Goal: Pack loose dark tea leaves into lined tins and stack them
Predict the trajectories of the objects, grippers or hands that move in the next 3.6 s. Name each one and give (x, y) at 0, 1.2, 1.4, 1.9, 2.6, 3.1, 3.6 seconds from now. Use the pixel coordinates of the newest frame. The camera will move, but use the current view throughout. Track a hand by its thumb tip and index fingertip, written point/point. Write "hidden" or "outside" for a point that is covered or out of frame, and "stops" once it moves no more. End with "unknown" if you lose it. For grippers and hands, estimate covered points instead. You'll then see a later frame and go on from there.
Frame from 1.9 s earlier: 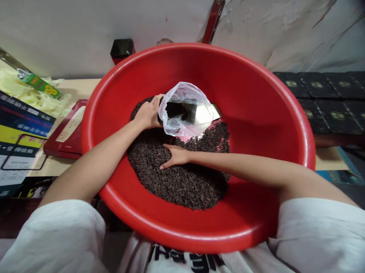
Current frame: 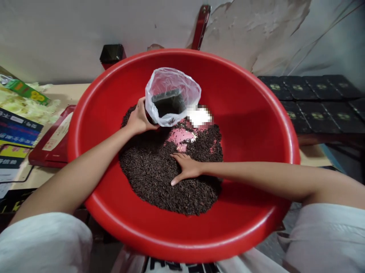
dark rectangular tea tin: (165, 108) (169, 122) (171, 117) (171, 117) (175, 123) (170, 117) (165, 112)
clear plastic liner bag: (172, 96) (178, 113) (180, 106) (181, 107) (185, 124) (178, 106) (164, 88)
left hand: (160, 127)/(151, 101) (160, 132)/(161, 106) (161, 130)/(157, 104) (160, 130)/(158, 102) (160, 134)/(164, 107) (160, 129)/(157, 102) (159, 122)/(146, 103)
right hand: (170, 187)/(170, 155) (178, 109)/(173, 106) (169, 154)/(167, 147) (171, 196)/(168, 161) (167, 156)/(165, 155) (167, 163)/(163, 151) unknown

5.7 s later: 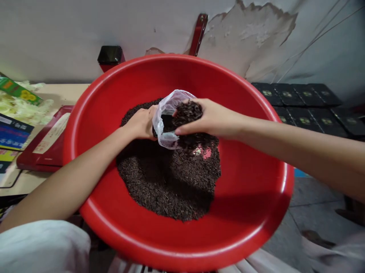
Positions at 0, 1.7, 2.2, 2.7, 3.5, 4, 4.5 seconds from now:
clear plastic liner bag: (172, 116) hidden (178, 114) (179, 112) (178, 110) (178, 110) hidden
right hand: (175, 133)/(170, 117) (170, 124)/(166, 112) (170, 208)/(153, 179) (155, 192)/(134, 156) (144, 183)/(135, 160) (149, 180)/(151, 165) (170, 128)/(169, 119)

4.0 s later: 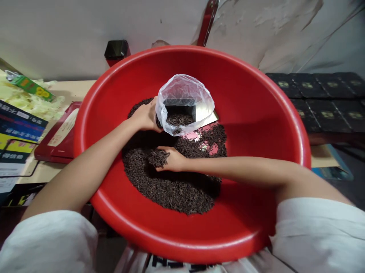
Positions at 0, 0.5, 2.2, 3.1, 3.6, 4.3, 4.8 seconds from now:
right hand: (154, 173)/(156, 159) (176, 119)/(174, 111) (175, 174)/(172, 164) (173, 104)/(169, 96) (192, 129)/(191, 126) (163, 136)/(171, 123) (169, 126)/(175, 132)

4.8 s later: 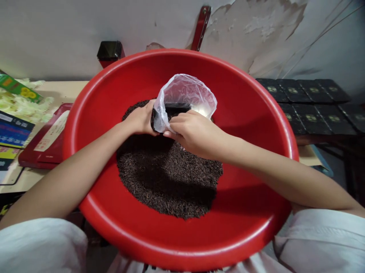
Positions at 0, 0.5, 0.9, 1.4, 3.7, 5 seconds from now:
dark rectangular tea tin: (168, 118) (173, 120) (172, 122) (170, 125) (176, 129) (160, 107)
clear plastic liner bag: (184, 102) (185, 109) (185, 113) (179, 121) (186, 130) (152, 85)
left hand: (158, 133)/(161, 102) (159, 135)/(161, 104) (157, 133)/(162, 106) (155, 131)/(162, 108) (159, 136)/(166, 112) (159, 123)/(145, 100)
right hand: (164, 131)/(171, 136) (162, 160)/(169, 141) (154, 187)/(150, 156) (170, 203)/(163, 188) (171, 200)/(166, 184) (193, 117)/(188, 117)

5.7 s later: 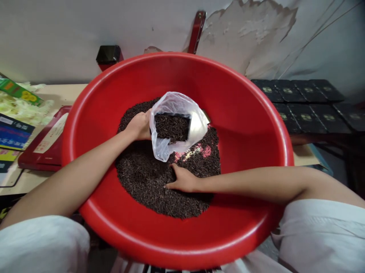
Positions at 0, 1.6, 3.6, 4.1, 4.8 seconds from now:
dark rectangular tea tin: (170, 127) (168, 118) hidden (176, 133) (176, 134)
clear plastic liner bag: (177, 124) (174, 106) hidden (185, 132) (186, 132)
left hand: (157, 136)/(161, 114) (161, 132)/(155, 106) unknown
right hand: (164, 187)/(168, 166) (176, 143)/(179, 140) (166, 211)/(160, 184) (162, 205)/(159, 172) (161, 204)/(165, 200)

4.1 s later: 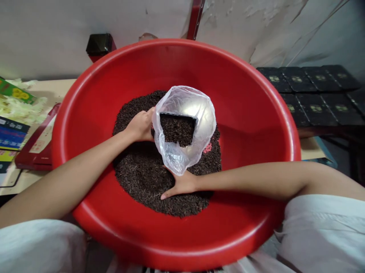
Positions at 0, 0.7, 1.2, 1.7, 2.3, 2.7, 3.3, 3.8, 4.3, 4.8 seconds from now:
dark rectangular tea tin: (174, 129) (174, 130) (171, 128) (169, 116) (172, 120) (173, 118) (171, 118) (172, 123) (170, 126) (172, 123)
clear plastic liner bag: (184, 128) (185, 127) (182, 127) (176, 90) (180, 95) (179, 95) (175, 100) (174, 109) (172, 115) (178, 110)
left hand: (158, 137)/(164, 115) (158, 135)/(164, 114) (160, 138)/(165, 112) (164, 133)/(154, 104) (163, 137)/(158, 105) (167, 131)/(160, 103) (170, 120)/(160, 101) (168, 125)/(165, 115) (170, 120)/(166, 119) (171, 118)/(166, 114)
right hand: (160, 204)/(158, 169) (157, 206)/(161, 202) (174, 111)/(164, 118) (207, 88)/(205, 88) (201, 90)/(186, 85) unknown

